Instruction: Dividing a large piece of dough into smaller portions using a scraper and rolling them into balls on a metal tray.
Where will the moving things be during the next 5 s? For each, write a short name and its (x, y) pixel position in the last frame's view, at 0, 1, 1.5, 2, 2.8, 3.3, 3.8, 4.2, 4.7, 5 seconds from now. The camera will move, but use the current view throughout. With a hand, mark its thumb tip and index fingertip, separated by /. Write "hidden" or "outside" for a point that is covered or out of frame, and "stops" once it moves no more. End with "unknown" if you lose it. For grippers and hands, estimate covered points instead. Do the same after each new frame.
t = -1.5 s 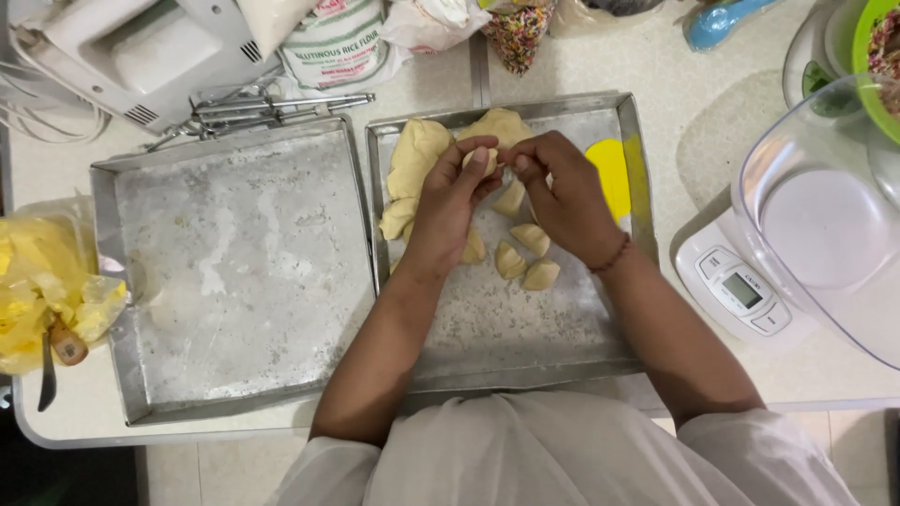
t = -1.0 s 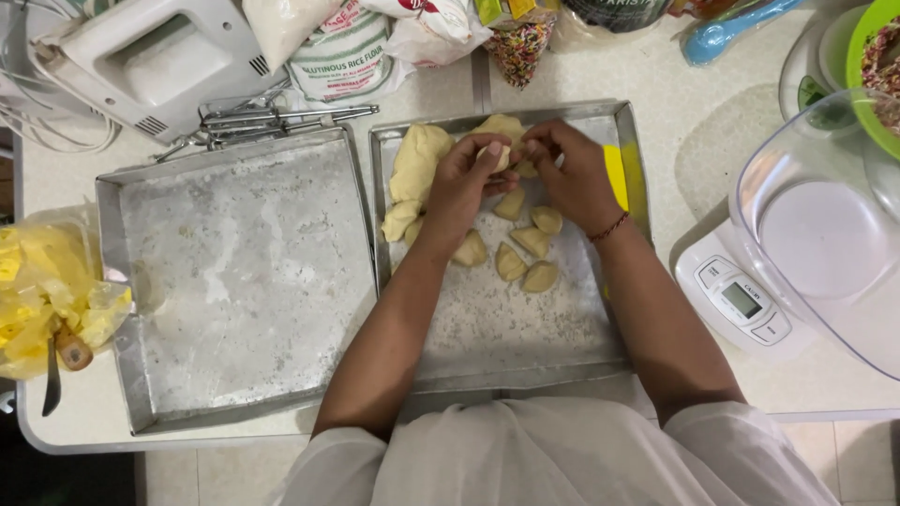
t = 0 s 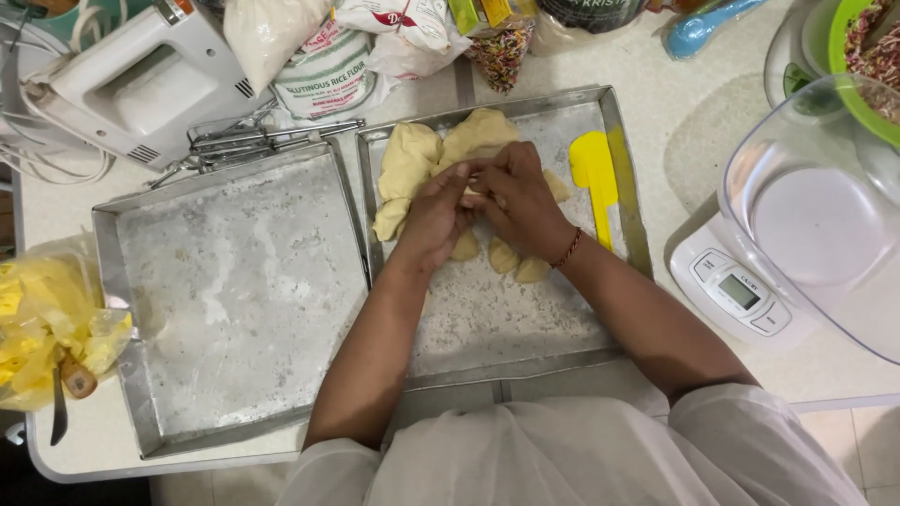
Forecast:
left hand: (463, 167)/(485, 158) (463, 161)/(483, 162) (484, 182)/(473, 148) (463, 160)/(485, 158) (482, 176)/(481, 152) (465, 168)/(478, 173) (482, 175)/(483, 157) (455, 157)/(481, 167) (482, 173)/(477, 155) (465, 161)/(485, 163)
right hand: (463, 194)/(482, 192) (475, 184)/(478, 168) (459, 207)/(461, 169) (473, 186)/(484, 139) (478, 188)/(483, 175) (479, 181)/(474, 174) (475, 195)/(482, 180) (481, 176)/(473, 158) (477, 193)/(487, 178) (484, 179)/(476, 158)

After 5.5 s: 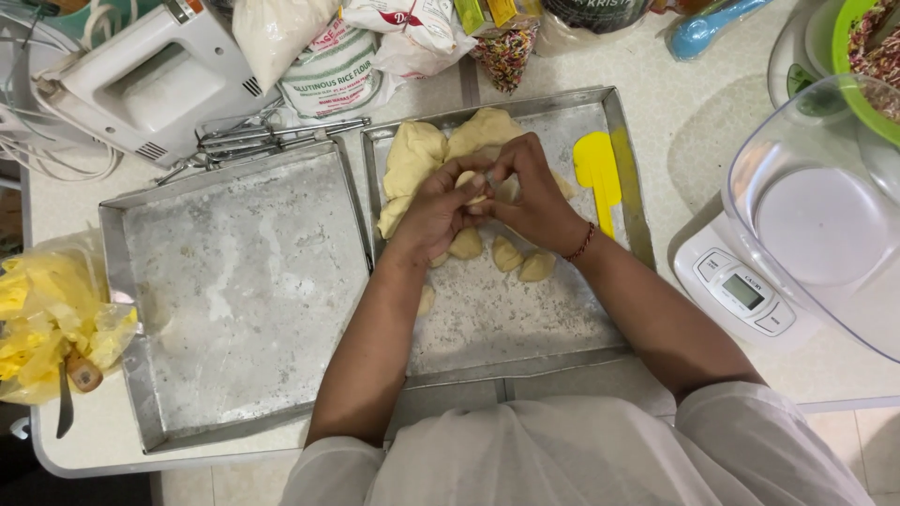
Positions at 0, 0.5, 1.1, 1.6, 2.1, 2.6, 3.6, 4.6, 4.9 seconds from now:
small dough ball: (471, 187) (486, 184) (482, 197) (482, 200) (483, 195) (479, 182) (489, 180) (495, 171) (501, 173)
left hand: (483, 177)/(487, 163) (481, 165)/(497, 168) (481, 174)/(496, 183) (484, 176)/(500, 179) (476, 164)/(507, 177) (475, 160)/(495, 169) (478, 166)/(492, 162) (497, 175)/(491, 153) (496, 175)/(499, 157)
right hand: (475, 202)/(495, 176) (500, 164)/(493, 174) (479, 189)/(475, 167) (483, 191)/(479, 170) (486, 183)/(487, 179) (513, 146)/(505, 145) (478, 200)/(510, 176) (508, 152)/(509, 173) (505, 161)/(517, 179)

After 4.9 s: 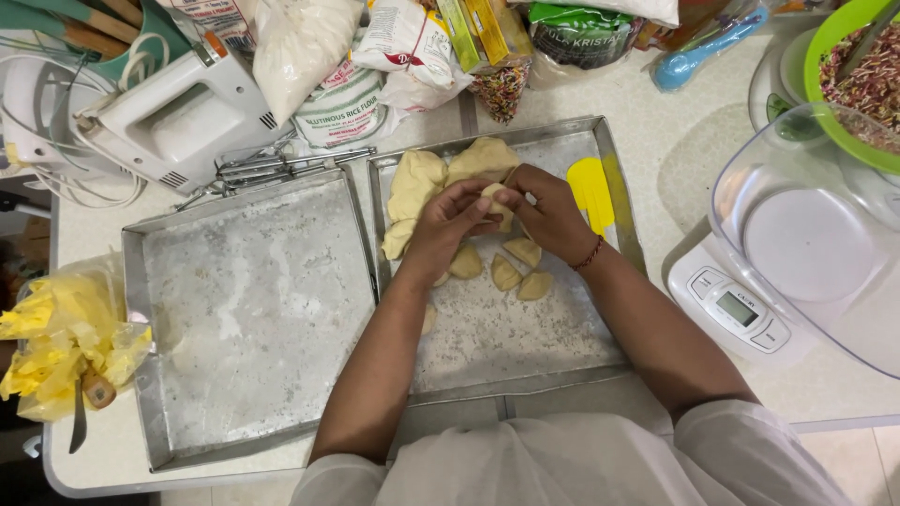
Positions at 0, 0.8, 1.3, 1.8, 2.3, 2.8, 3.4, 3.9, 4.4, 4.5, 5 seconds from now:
small dough ball: (495, 198) (489, 202) (486, 200) (483, 201) (471, 193) (470, 200) (471, 204) (475, 205) (480, 218) (480, 219) (488, 203)
left hand: (489, 199)/(492, 183) (500, 208)/(494, 178) (503, 212)/(491, 174) (501, 210)/(486, 180) (483, 191)/(485, 175) (484, 194)/(493, 182) (482, 198)/(487, 187) (474, 186)/(485, 178) (485, 194)/(494, 201) (485, 199)/(492, 205) (497, 199)/(498, 167)
right hand: (498, 187)/(511, 203) (497, 182)/(505, 205) (497, 187)/(501, 199) (492, 190)/(498, 190) (493, 189)/(482, 170) (488, 200)/(475, 184) (483, 208)/(481, 196) (493, 194)/(476, 176) (492, 200)/(484, 194) (492, 201)/(486, 195) (506, 176)/(491, 166)

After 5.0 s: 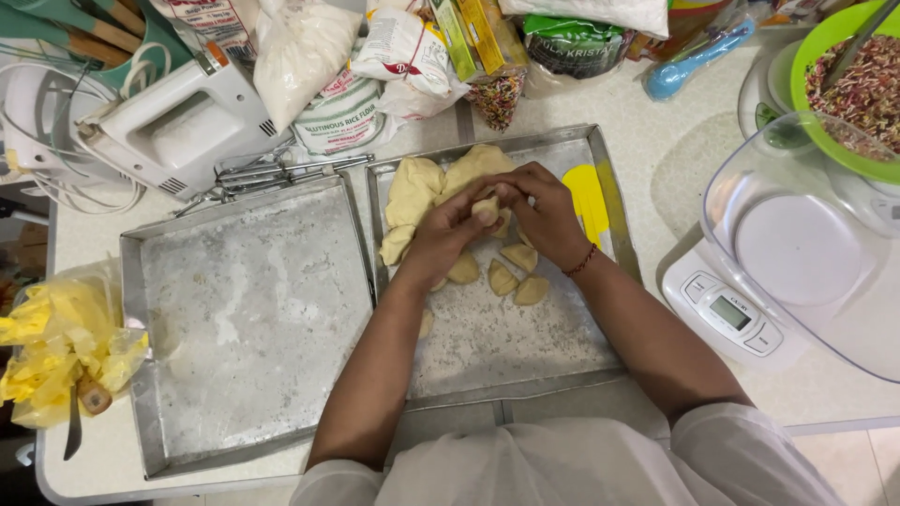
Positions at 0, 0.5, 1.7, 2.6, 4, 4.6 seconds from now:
small dough ball: (485, 209) (479, 209) (453, 195) (464, 209) (499, 182) (484, 198)
left hand: (494, 206)/(495, 174) (489, 209)/(493, 187) (459, 193)/(460, 174) (480, 210)/(470, 173) (456, 196)/(465, 177) (466, 190)/(488, 192)
right hand: (503, 183)/(488, 173) (495, 192)/(482, 189) (504, 205)/(496, 202) (491, 226)/(472, 182) (516, 173)/(497, 161) (492, 199)/(481, 178)

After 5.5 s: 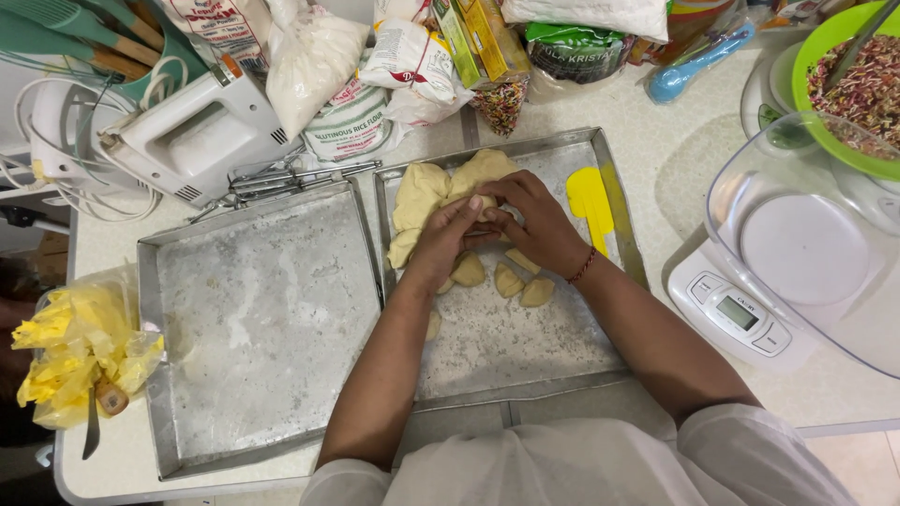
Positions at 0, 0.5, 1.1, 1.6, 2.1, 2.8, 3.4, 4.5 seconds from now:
left hand: (479, 197)/(497, 203) (478, 195)/(496, 206) (479, 194)/(496, 210) (479, 194)/(494, 211) (479, 194)/(494, 213) (479, 196)/(496, 195) (475, 191)/(500, 193) (471, 187)/(487, 183)
right hand: (488, 208)/(479, 186) (488, 208)/(481, 189) (487, 207)/(480, 190) (487, 209)/(481, 189) (486, 208)/(479, 189) (488, 219)/(487, 183) (481, 220)/(475, 202) (476, 222)/(474, 198)

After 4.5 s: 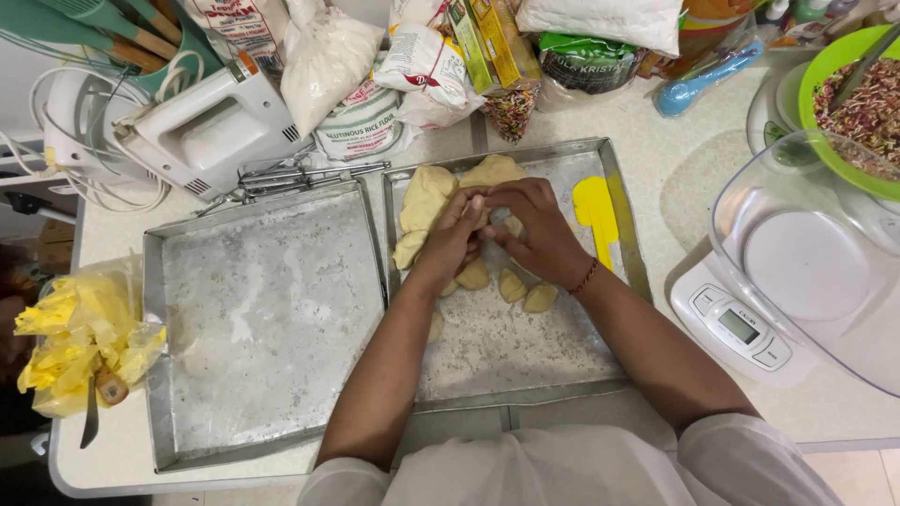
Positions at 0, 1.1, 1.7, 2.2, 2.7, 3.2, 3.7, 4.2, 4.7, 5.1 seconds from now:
small dough ball: hidden (486, 219) (489, 224) (490, 213) (494, 211) (494, 210) (495, 212) (482, 209) (471, 230) (465, 230)
left hand: (481, 191)/(495, 189) (484, 201)/(490, 189) (488, 201)/(510, 225) (486, 199)/(501, 201) (493, 200)/(507, 211) (491, 202)/(502, 211) (491, 204)/(502, 211) (498, 206)/(495, 201) (465, 183)/(490, 188) (450, 183)/(483, 218)
right hand: (484, 226)/(482, 203) (491, 220)/(480, 197) (498, 219)/(481, 204) (486, 225)/(483, 194) (491, 221)/(494, 192) (492, 226)/(495, 179) (490, 225)/(542, 147) (488, 236)/(479, 193) (474, 237)/(464, 214) (487, 229)/(475, 206)

